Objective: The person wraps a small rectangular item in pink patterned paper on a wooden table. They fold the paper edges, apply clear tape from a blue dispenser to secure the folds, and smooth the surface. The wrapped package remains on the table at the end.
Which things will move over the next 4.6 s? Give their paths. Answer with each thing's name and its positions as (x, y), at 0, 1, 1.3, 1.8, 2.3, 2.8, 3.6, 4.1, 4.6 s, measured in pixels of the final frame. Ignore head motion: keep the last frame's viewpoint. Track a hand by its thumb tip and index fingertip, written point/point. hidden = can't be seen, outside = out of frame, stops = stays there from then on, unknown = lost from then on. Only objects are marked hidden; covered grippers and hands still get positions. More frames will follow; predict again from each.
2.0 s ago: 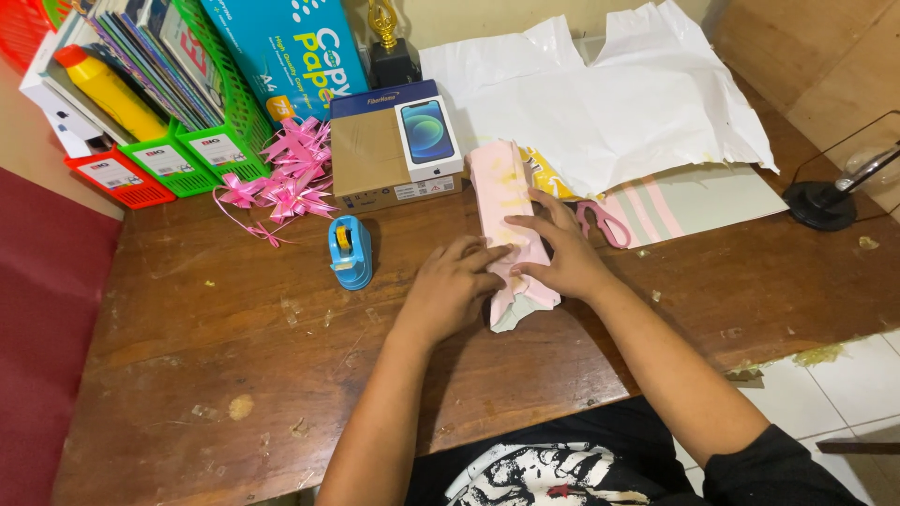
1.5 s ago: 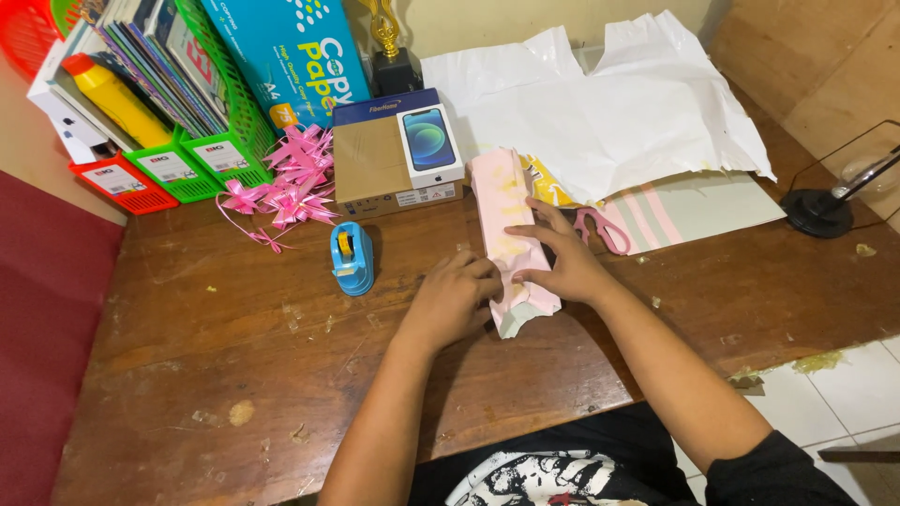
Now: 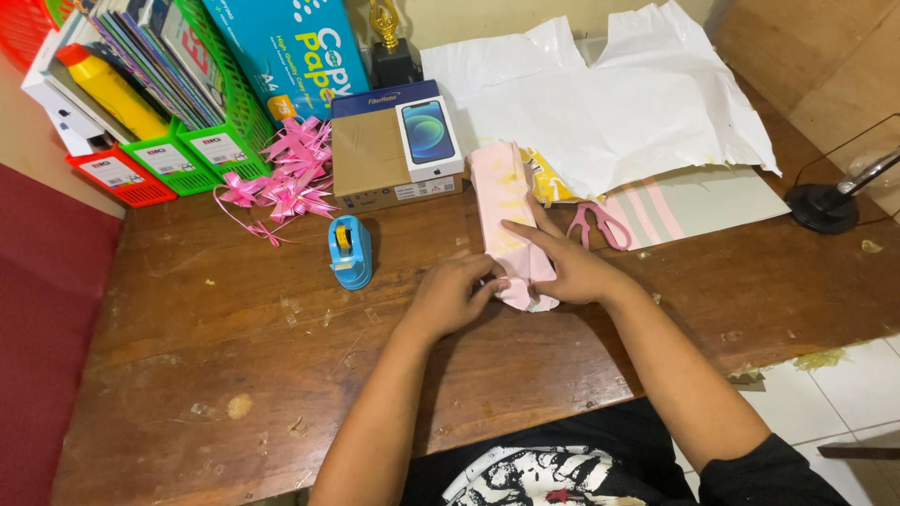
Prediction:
left hand: (505, 284)/(497, 278) (501, 277)/(504, 266) (491, 276)/(497, 260) (489, 272)/(492, 263) (487, 283)/(490, 274) stops
right hand: (531, 292)/(503, 223) (510, 266)/(506, 231) (517, 257)/(510, 228) (521, 276)/(520, 210) (531, 264)/(517, 230) (533, 276)/(513, 226) (552, 319)/(519, 231) (567, 321)/(529, 232) (517, 274)/(510, 252)

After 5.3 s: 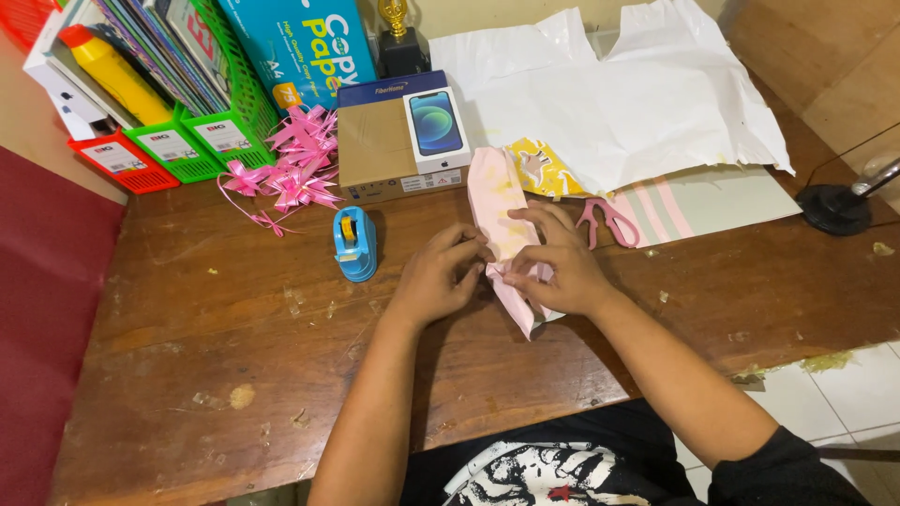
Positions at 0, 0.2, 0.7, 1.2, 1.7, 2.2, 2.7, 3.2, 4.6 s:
left hand: (477, 271)/(489, 252) (477, 267)/(491, 253) (484, 277)/(495, 262) (495, 283)/(497, 270) (492, 277)/(492, 268) (485, 278)/(488, 270) (491, 276)/(490, 263) (499, 279)/(496, 264) (503, 277)/(497, 267)
right hand: (509, 282)/(516, 272) (505, 294)/(509, 288) (518, 299)/(517, 290) (506, 270)/(508, 252) (521, 268)/(516, 255) (508, 270)/(496, 228) (511, 271)/(496, 230) stops

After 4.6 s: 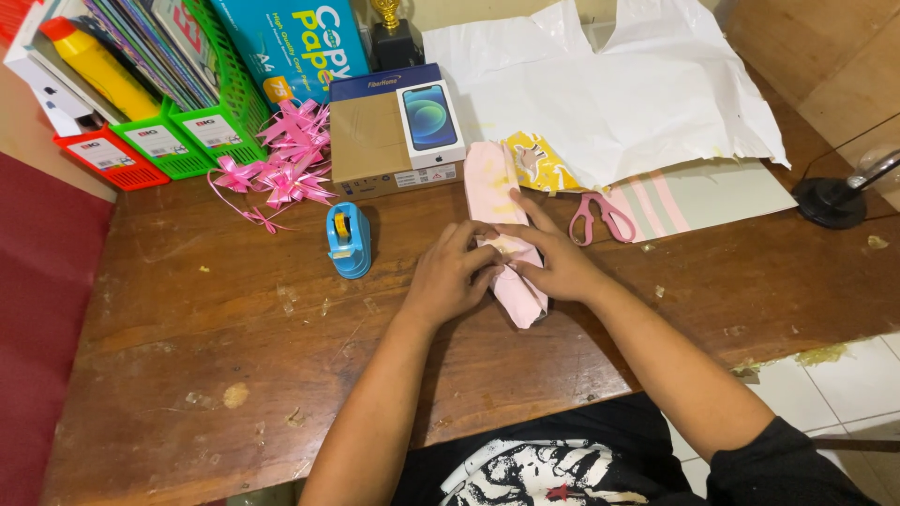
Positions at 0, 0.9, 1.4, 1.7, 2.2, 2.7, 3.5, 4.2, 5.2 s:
left hand: (500, 273)/(494, 263) (501, 277)/(497, 267) (504, 277)/(498, 266) (507, 277)/(504, 262) (506, 274)/(508, 259) (506, 271)/(507, 259) (502, 270)/(505, 220) (488, 269)/(488, 234) (502, 265)/(490, 234)
right hand: (515, 267)/(494, 228) (503, 291)/(513, 280) (514, 281)/(520, 266) (518, 261)/(504, 244) (520, 264)/(506, 241) (526, 271)/(508, 242) (513, 273)/(507, 237) (508, 272)/(502, 237) (506, 266)/(508, 236)

